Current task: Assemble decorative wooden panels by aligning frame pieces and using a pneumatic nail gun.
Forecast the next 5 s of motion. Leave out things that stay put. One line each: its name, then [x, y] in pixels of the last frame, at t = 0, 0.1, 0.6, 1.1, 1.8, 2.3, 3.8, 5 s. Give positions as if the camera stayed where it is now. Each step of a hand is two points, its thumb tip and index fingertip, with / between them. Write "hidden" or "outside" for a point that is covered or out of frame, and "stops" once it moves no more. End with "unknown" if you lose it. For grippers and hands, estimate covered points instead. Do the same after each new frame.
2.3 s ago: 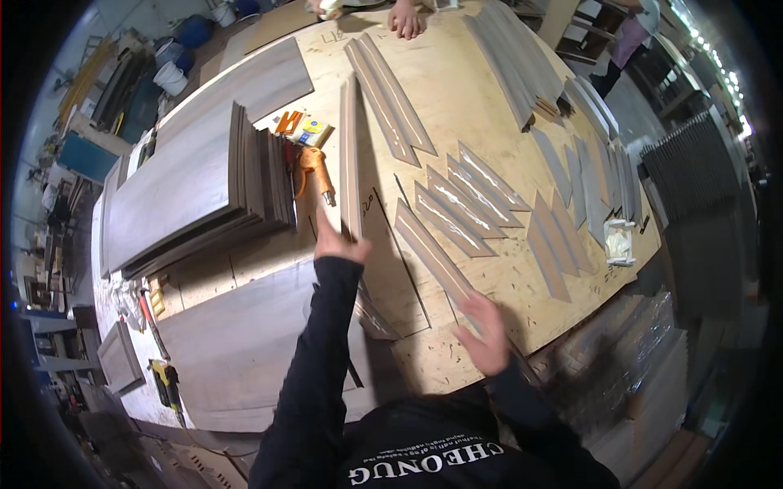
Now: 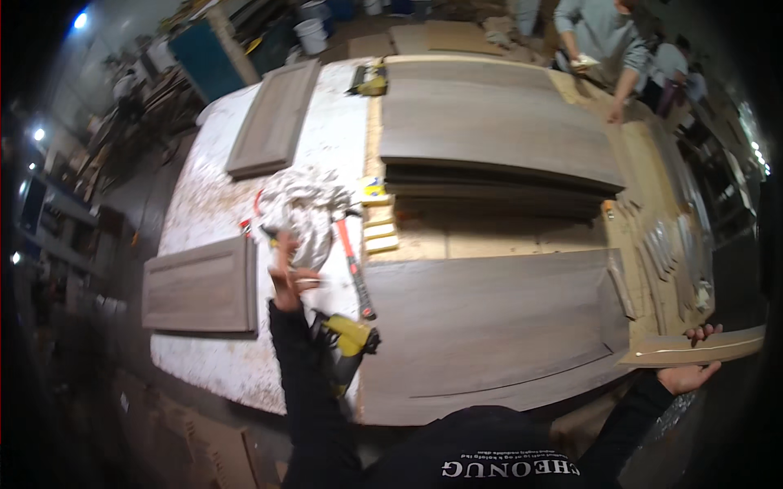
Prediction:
long mitered wooden frame strip: [703, 348] [701, 338] [685, 323] [512, 287] [553, 355] [554, 358] [523, 369] [523, 369]
long mitered wooden frame strip: hidden hidden hidden [656, 301] [656, 301] [656, 301] [640, 294] [578, 379]
left hand: [267, 267]/[287, 234] [266, 347]/[368, 285] [320, 394]/[433, 353] [467, 389]/[452, 348] [467, 387]/[476, 359] [491, 389]/[500, 364] [505, 385]/[498, 365] [421, 327]/[431, 296]
right hand: [715, 361]/[717, 321] [713, 349]/[711, 305] [714, 341]/[708, 288] [556, 339]/[572, 304] [601, 350]/[618, 338] [602, 344]/[600, 341] [634, 318]/[647, 307] [620, 387]/[630, 369]

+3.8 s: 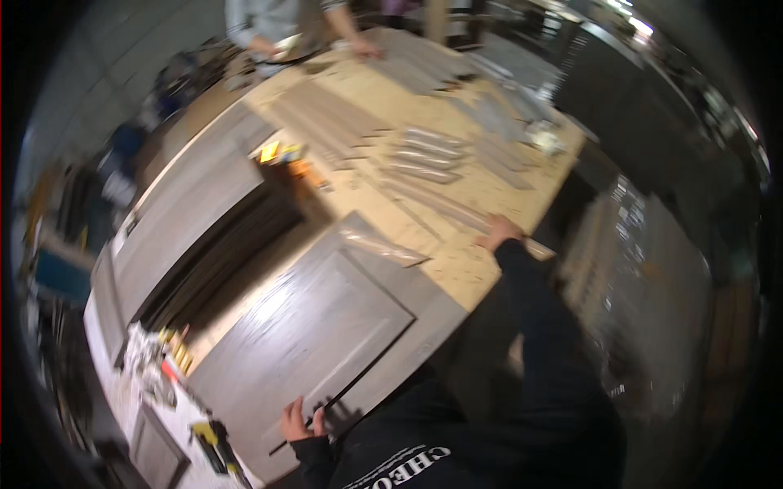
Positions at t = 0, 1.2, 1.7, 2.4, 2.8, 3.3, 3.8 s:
long mitered wooden frame strip: [465, 215] [314, 403] [252, 388] [160, 273] [274, 294] [297, 299] [300, 297]
left hand: [322, 412]/[300, 400] [206, 406]/[202, 382] [230, 449]/[250, 444] [184, 366]/[169, 325] [249, 349]/[236, 320] [278, 345]/[270, 320] [280, 340]/[273, 318]
right hand: [477, 242]/[491, 217] [373, 394]/[340, 384] [264, 391]/[240, 397] [193, 378]/[192, 342] [329, 298]/[343, 277] [367, 278]/[379, 258] unknown

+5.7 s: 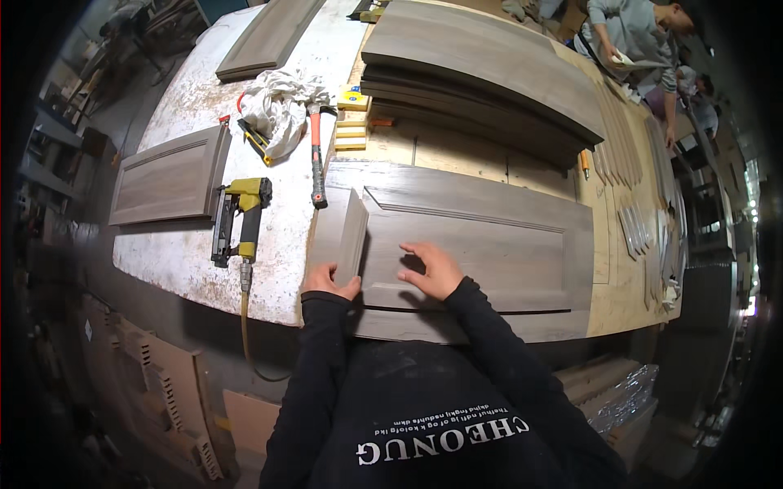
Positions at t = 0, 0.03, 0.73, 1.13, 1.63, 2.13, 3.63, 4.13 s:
long mitered wooden frame strip: [489, 300] [489, 300] [489, 300] [489, 300] [489, 300] [470, 304] [435, 323] [441, 323]
long mitered wooden frame strip: [477, 205] [477, 205] [477, 205] [477, 205] [477, 205] [485, 208] [419, 222] [418, 219]
short mitered wooden frame strip: [350, 241] [352, 241] [369, 239] [370, 238] [364, 241] [368, 250] [325, 295] [323, 305]
gray wooden door panel: [475, 254] [475, 254] [475, 254] [475, 254] [475, 254] [478, 260] [436, 270] [439, 269]
left hand: [357, 278]/[335, 265] [356, 280]/[334, 268] [374, 271]/[352, 250] [373, 276]/[350, 252] [356, 300]/[347, 289] [359, 302]/[349, 290] [353, 355]/[332, 337] [355, 352]/[335, 336]
right hand: [400, 275]/[403, 244] [404, 280]/[406, 250] [408, 215]/[410, 184] [402, 213]/[403, 187] [395, 316]/[391, 282] [594, 250]/[601, 255] [373, 359]/[361, 317] [369, 352]/[358, 319]

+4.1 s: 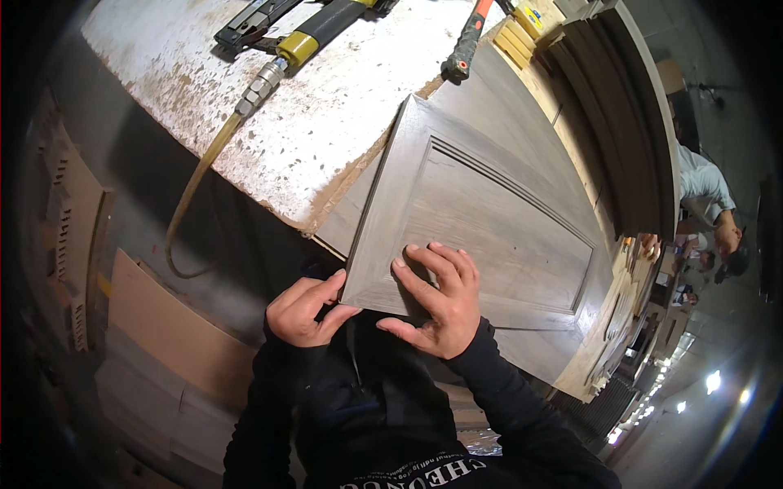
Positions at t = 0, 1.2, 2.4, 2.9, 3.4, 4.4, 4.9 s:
yellow pneumatic nail gun: [306, 15] [306, 15] [306, 15] [306, 15] [306, 15] [251, 343] [258, 323]
left hand: [356, 310]/[342, 274] [357, 334]/[343, 296] [361, 337]/[343, 310] [364, 336]/[344, 307] [333, 63]/[317, 12] [252, 374]/[261, 334] [262, 357]/[270, 323]
right hand: [388, 321]/[401, 266] [390, 334]/[400, 283] [388, 340]/[373, 264] [389, 337]/[374, 262] unknown

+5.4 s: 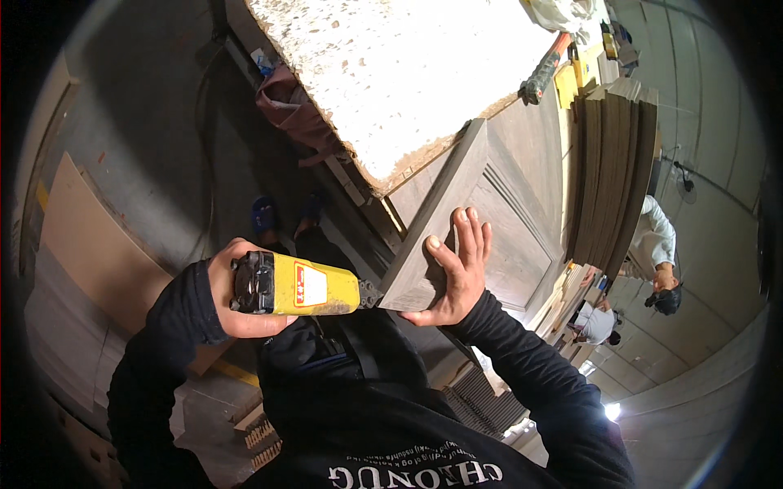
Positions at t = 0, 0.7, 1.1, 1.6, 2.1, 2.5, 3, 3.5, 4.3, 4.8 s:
long mitered wooden frame strip: [495, 312] [495, 312] [495, 312] [495, 312] [488, 309] [502, 284] [501, 196] [503, 204] [512, 198] [512, 198]
long mitered wooden frame strip: [524, 198] [524, 198] [524, 198] [524, 198] [517, 204] [537, 256] [516, 268] [513, 282] [531, 266] [531, 266]
short mitered wooden frame strip: [438, 210] [438, 210] [438, 210] [438, 210] [470, 205] [566, 153] [595, 156] [593, 181] [585, 167] [585, 167]
gray wooden door panel: [508, 254] [508, 254] [508, 254] [508, 254] [500, 255] [522, 263] [507, 237] [508, 245] [519, 234] [519, 234]
yellow pneumatic nail gun: [297, 286] [298, 288] [332, 318] [427, 5] [456, 25] stops
left hand: [285, 325]/[291, 282] [284, 326]/[285, 278] [287, 335]/[293, 293] [322, 25]/outside [367, 146]/[331, 111] [519, 156]/[525, 119] [367, 317]/[373, 268] [366, 298]/[379, 234] [366, 304]/[378, 254] [351, 292]/[373, 251]
right hand: [404, 315]/[425, 239] [404, 315]/[424, 240] [398, 310]/[413, 235] [396, 294]/[438, 215] [511, 296]/[506, 293] [440, 345]/[442, 342] [375, 324]/[366, 316] [353, 312]/[335, 301] [394, 323]/[451, 254] [390, 318]/[447, 245]

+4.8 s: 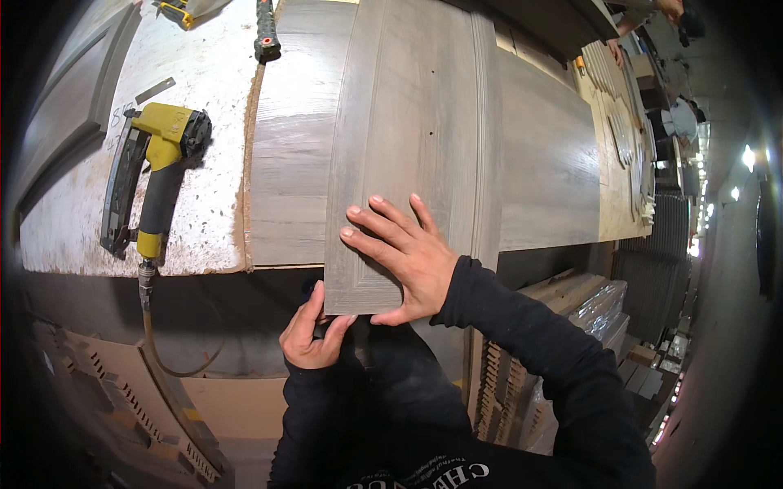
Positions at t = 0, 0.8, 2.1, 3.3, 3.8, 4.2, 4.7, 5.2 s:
long mitered wooden frame strip: [350, 134] [350, 134] [350, 134] [350, 134] [350, 134] [350, 134] [350, 134] [334, 119]
yellow pneumatic nail gun: [157, 159] [157, 159] [157, 159] [252, 321] [259, 319] [252, 313] [137, 210] [143, 217]
left hand: [344, 318]/[319, 283] [367, 312]/[318, 288] [190, 218]/[140, 191] [260, 357]/[262, 320] [265, 351]/[269, 319] [257, 343]/[265, 313] [152, 248]/[129, 197] [319, 248]/[298, 220]

